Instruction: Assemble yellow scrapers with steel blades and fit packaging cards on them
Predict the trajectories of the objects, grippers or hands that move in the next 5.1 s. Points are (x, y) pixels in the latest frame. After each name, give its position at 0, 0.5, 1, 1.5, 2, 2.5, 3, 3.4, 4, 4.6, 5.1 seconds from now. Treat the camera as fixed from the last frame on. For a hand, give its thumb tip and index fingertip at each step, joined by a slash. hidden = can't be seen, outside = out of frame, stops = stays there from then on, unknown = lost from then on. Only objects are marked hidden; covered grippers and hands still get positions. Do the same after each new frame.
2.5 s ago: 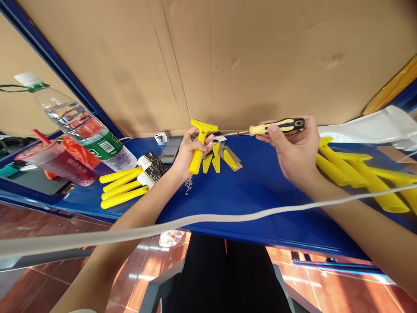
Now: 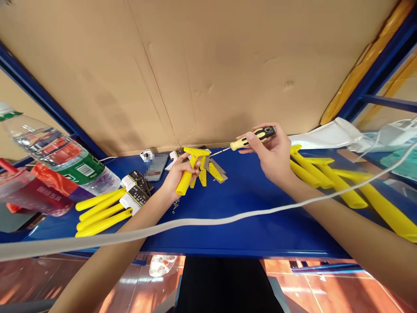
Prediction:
yellow scraper with steel blade: (191, 167) (193, 167) (192, 168) (194, 170) (202, 176) (201, 177) (201, 175) stops
black and yellow screwdriver: (245, 141) (231, 163) (229, 164) (245, 144) (253, 136) (250, 138) (249, 140) (247, 140) (247, 140) (246, 140) (252, 136)
small steel screw: (210, 156) (210, 184) (208, 184) (212, 162) (218, 152) (218, 155) (218, 158) (218, 158) (217, 158) (217, 155) (217, 149)
left hand: (195, 171)/(191, 152) (198, 173)/(192, 153) (198, 172)/(193, 153) (200, 175)/(195, 156) (205, 183)/(206, 163) (204, 182)/(204, 162) (204, 182)/(203, 161) (203, 182)/(204, 161) (204, 181)/(203, 161) (201, 179)/(200, 160) (203, 180)/(201, 158)
right hand: (245, 134)/(254, 130) (225, 158)/(234, 150) (223, 163)/(231, 153) (244, 137)/(250, 129) (256, 127)/(261, 121) (252, 129)/(258, 124) (247, 133)/(255, 127) (246, 134)/(254, 128) (245, 134)/(254, 128) (243, 137)/(253, 129) (252, 134)/(261, 120)

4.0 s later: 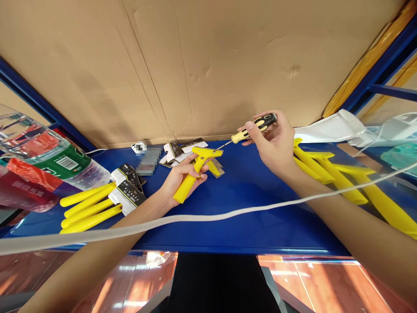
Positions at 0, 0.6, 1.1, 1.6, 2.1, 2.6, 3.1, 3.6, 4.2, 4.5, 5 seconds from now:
black and yellow screwdriver: (246, 132) (245, 132) (252, 127) (249, 133) (243, 136) (241, 137) (237, 139) stops
small steel screw: (214, 151) (213, 148) (213, 141) (216, 153) (215, 157) (213, 157) stops
left hand: (199, 176)/(199, 155) (196, 174)/(195, 154) (198, 175)/(197, 152) (202, 181)/(200, 153) (204, 183)/(199, 154) (204, 181)/(198, 156) stops
right hand: (245, 125)/(254, 119) (242, 128)/(253, 120) (253, 124)/(263, 109) (246, 136)/(259, 106) (242, 142)/(252, 106) (240, 143)/(247, 111) (238, 144)/(248, 106) (238, 145)/(248, 105) (241, 141)/(242, 109) (239, 145)/(242, 110) (237, 145)/(244, 112)

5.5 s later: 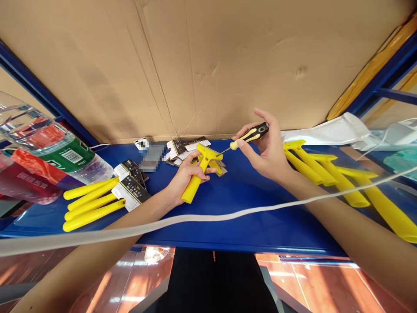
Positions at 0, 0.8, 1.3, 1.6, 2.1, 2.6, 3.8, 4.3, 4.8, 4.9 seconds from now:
black and yellow screwdriver: (244, 139) (243, 139) (241, 140) (239, 142) (236, 141) (240, 141) (241, 141) (241, 142) (248, 137) (251, 133)
right hand: (238, 148)/(251, 109) (237, 147)/(246, 115) (237, 147)/(246, 117) (233, 147)/(241, 128) (234, 150)/(239, 124) (232, 148)/(244, 131) (233, 147)/(245, 131) (230, 147)/(247, 133) (243, 132)/(257, 126) (256, 120)/(264, 122)

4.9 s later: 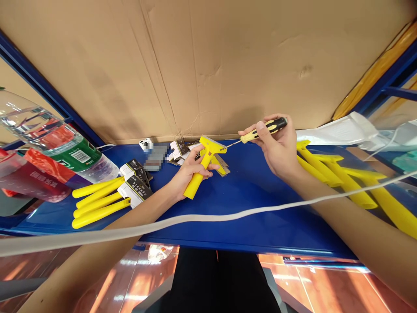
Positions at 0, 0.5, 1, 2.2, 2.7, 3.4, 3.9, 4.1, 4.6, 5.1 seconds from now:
yellow scraper with steel blade: (205, 163) (203, 157) (206, 161) (204, 159) (206, 163) (191, 166) (202, 158) (206, 155) (227, 137) (247, 113)
black and yellow screwdriver: (255, 133) (258, 157) (256, 159) (254, 157) (254, 161) (249, 170) (243, 175) (241, 184) (254, 163) (268, 149)
left hand: (209, 176)/(208, 146) (203, 174)/(209, 135) (210, 155)/(218, 146) (209, 149)/(211, 151) (212, 149)/(213, 155) (198, 153)/(193, 157) (202, 146)/(198, 146) (202, 145)/(202, 145) (202, 147)/(198, 145) (205, 146)/(201, 140)
right hand: (260, 121)/(268, 122) (242, 135)/(241, 144) (243, 143)/(242, 146) (253, 122)/(246, 142) (249, 124)/(246, 143) (229, 146)/(230, 157) (219, 159)/(216, 169) (214, 173)/(213, 176) (228, 157)/(235, 157) (252, 125)/(247, 137)

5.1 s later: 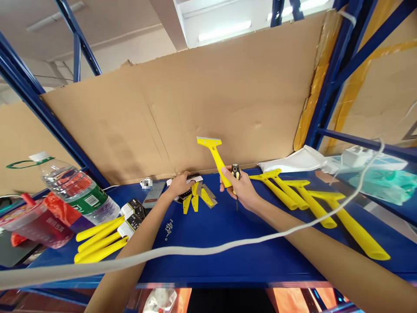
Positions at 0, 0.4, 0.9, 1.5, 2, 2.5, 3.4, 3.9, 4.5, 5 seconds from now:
yellow scraper with steel blade: (217, 158) (225, 161) (218, 171) (223, 172) (233, 169) (230, 171) (229, 173) (227, 171) (222, 174) (217, 175)
black and white packaging card: (189, 180) (187, 171) (194, 187) (204, 191) (204, 188) (206, 189) (214, 180) (211, 184) (216, 190) (217, 193)
left hand: (196, 181)/(193, 176) (189, 169)/(189, 165) (194, 189)/(197, 181) (201, 197)/(203, 190) (203, 196)/(205, 187) (203, 195)/(204, 186) (215, 190)/(208, 188) (219, 195)/(217, 189) (213, 186)/(216, 193) (214, 188)/(216, 190)
right hand: (219, 167)/(223, 174) (218, 168)/(223, 174) (214, 173)/(219, 176) (216, 173)/(227, 176) (225, 163)/(234, 170) (222, 168)/(232, 173) (219, 170)/(229, 176) (217, 171)/(226, 177) (215, 172)/(227, 182) (211, 178)/(215, 183)

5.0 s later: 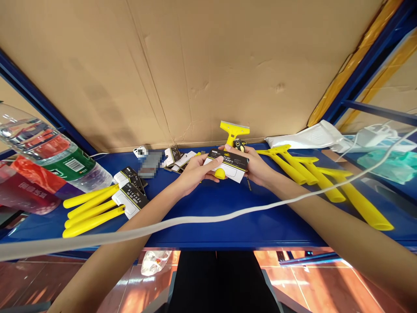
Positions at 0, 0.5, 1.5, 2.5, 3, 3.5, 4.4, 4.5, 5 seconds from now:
yellow scraper with steel blade: (229, 144) (230, 141) (213, 169) (205, 170) (200, 165) (206, 160) (209, 159) (207, 157) (136, 160)
black and yellow screwdriver: (243, 157) (253, 154) (251, 154) (229, 188) (229, 181) (234, 171) (226, 173) (226, 173) (229, 169)
black and white packaging card: (227, 164) (221, 161) (219, 158) (208, 139) (186, 141) (182, 150) (196, 144) (193, 143) (140, 129)
left hand: (226, 158)/(224, 162) (228, 166)/(220, 158) (229, 162)/(217, 155) (201, 137)/(199, 141) (187, 137)/(196, 139) (185, 142)/(195, 136) (212, 145)/(209, 143) (207, 142)/(207, 142) (145, 133)/(146, 149)
right hand: (224, 145)/(223, 154) (237, 131)/(243, 141) (228, 140)/(238, 147) (206, 180)/(210, 183) (209, 182)/(212, 187) (214, 168)/(218, 173) (222, 173)/(214, 155) (220, 173)/(214, 153) (220, 171)/(219, 163)

